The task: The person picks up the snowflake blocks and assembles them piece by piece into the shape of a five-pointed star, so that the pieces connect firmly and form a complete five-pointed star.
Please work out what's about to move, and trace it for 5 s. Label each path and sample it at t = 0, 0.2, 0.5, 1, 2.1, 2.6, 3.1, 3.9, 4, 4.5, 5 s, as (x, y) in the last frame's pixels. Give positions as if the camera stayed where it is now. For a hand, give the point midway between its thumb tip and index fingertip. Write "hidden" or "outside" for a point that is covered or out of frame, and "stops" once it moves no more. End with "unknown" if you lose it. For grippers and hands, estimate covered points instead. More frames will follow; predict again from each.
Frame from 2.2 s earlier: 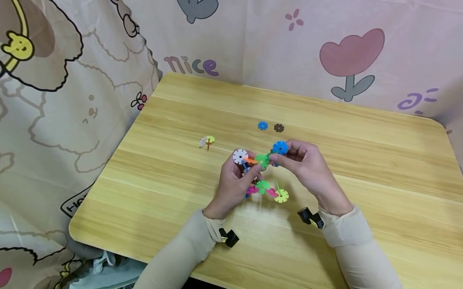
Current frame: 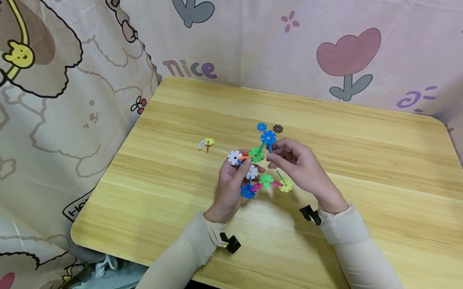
multicolored snowflake block star assembly: (260, 167) (264, 168) (264, 172) (264, 178) (263, 176) (265, 175) (266, 175) (266, 177) (266, 177) (265, 175) (260, 173)
brown snowflake block: (278, 128) (278, 128) (278, 128) (278, 128) (280, 139) (274, 158) (275, 158) (275, 163) (275, 164) (273, 161) (264, 159)
left hand: (244, 156) (240, 155) (249, 160) (253, 167) (249, 158) (250, 159) (250, 159) (248, 164) (248, 164) (246, 160) (243, 154)
right hand: (266, 156) (268, 153) (267, 158) (276, 150) (279, 136) (272, 158) (273, 159) (278, 166) (277, 167) (273, 163) (264, 160)

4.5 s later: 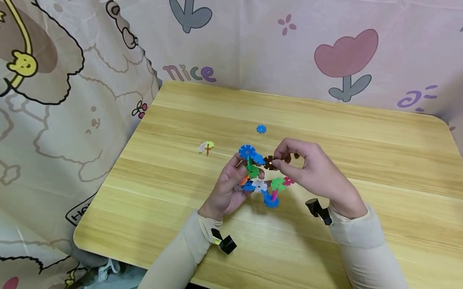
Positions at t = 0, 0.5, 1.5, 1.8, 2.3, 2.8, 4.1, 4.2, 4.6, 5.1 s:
multicolored snowflake block star assembly: (263, 177) (259, 174) (261, 179) (262, 179) (264, 181) (262, 188) (248, 193) (249, 193) (253, 186) (267, 172)
brown snowflake block: (270, 162) (262, 161) (260, 165) (259, 165) (261, 165) (259, 173) (242, 174) (243, 174) (249, 168) (267, 157)
white, yellow and red snowflake cluster: (207, 147) (207, 147) (207, 147) (207, 147) (207, 147) (207, 147) (210, 145) (219, 137) (269, 144) (291, 139)
left hand: (244, 161) (241, 155) (248, 162) (248, 161) (248, 161) (254, 174) (239, 175) (240, 175) (243, 169) (261, 157)
right hand: (270, 165) (262, 161) (260, 164) (259, 165) (289, 136) (277, 132) (202, 147) (210, 140) (263, 144) (286, 141)

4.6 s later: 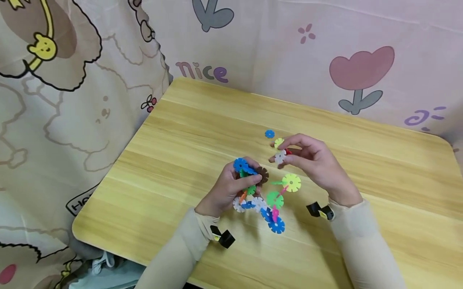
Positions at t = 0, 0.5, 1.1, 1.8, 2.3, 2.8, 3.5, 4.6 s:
multicolored snowflake block star assembly: (265, 193) (278, 180) (293, 172) (293, 172) (297, 179) (292, 172) (289, 168) (291, 167)
brown snowflake block: (262, 175) (281, 165) (299, 160) (296, 157) (300, 165) (296, 159) (292, 155) (292, 151)
white, yellow and red snowflake cluster: (281, 152) (311, 151) (325, 149) (323, 151) (315, 157) (321, 155) (318, 155) (317, 145)
left hand: (256, 175) (274, 165) (291, 160) (290, 158) (297, 164) (288, 157) (285, 155) (287, 152)
right hand: (277, 152) (303, 151) (313, 149) (319, 141) (307, 150) (315, 148) (304, 151) (305, 146)

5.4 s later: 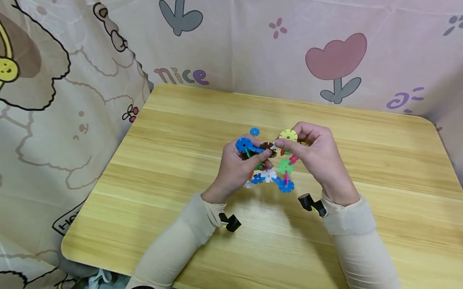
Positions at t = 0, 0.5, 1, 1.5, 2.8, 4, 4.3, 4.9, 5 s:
multicolored snowflake block star assembly: (268, 165) (256, 157) (231, 163) (234, 167) (233, 167) (234, 166) (242, 166) (251, 170) (250, 168)
brown snowflake block: (268, 149) (253, 144) (225, 152) (227, 154) (225, 154) (227, 155) (232, 156) (240, 163) (240, 161)
white, yellow and red snowflake cluster: (284, 143) (268, 136) (238, 143) (240, 146) (238, 145) (237, 143) (241, 140) (243, 146) (245, 144)
blue snowflake block: (255, 132) (255, 132) (255, 132) (252, 136) (263, 129) (231, 159) (239, 154) (249, 159) (250, 156)
left hand: (264, 152) (247, 144) (220, 152) (222, 154) (222, 155) (222, 152) (218, 148) (241, 148) (242, 147)
right hand: (278, 145) (280, 134) (250, 128) (251, 134) (263, 129) (242, 160) (244, 156) (249, 160) (249, 160)

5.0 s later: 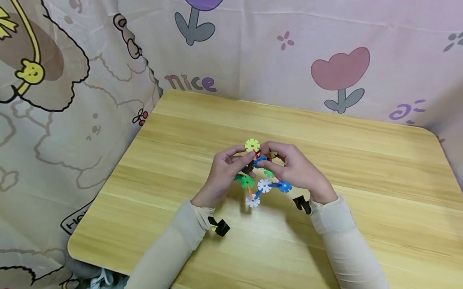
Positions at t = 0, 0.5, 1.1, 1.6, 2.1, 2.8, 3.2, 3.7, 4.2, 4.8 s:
white, yellow and red snowflake cluster: (252, 150) (246, 145) (244, 147) (243, 148) (244, 150) (243, 150) (243, 153) (244, 151) (242, 150) (238, 150)
left hand: (249, 153) (244, 146) (241, 149) (240, 150) (242, 152) (241, 152) (242, 153) stops
right hand: (255, 166) (260, 160) (258, 162) (257, 159) (259, 161) (252, 162) (254, 163) (256, 155) (263, 146) (264, 143)

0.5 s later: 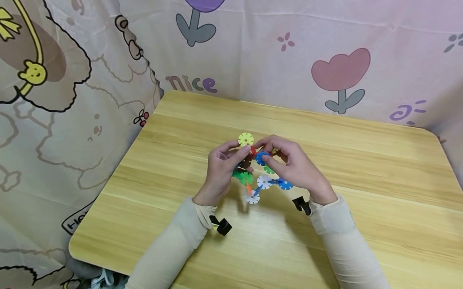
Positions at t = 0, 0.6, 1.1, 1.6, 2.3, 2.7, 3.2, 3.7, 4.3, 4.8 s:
multicolored snowflake block star assembly: (256, 169) (257, 170) (257, 171) (260, 174) (260, 175) (261, 177) (262, 173) (261, 171) (259, 167) (259, 166)
brown snowflake block: (245, 163) (244, 165) (245, 166) (247, 169) (247, 169) (248, 172) (249, 169) hidden hidden hidden
white, yellow and red snowflake cluster: (247, 145) (244, 147) (244, 148) (245, 151) (243, 151) (244, 153) (245, 151) (243, 150) (239, 150) (238, 152)
left hand: (245, 147) (242, 149) (241, 150) (243, 152) (242, 152) (243, 154) (243, 154) (245, 157) stops
right hand: (261, 161) (258, 162) (258, 159) (259, 162) (253, 162) (254, 164) (257, 155) (263, 146) (265, 144) (266, 151)

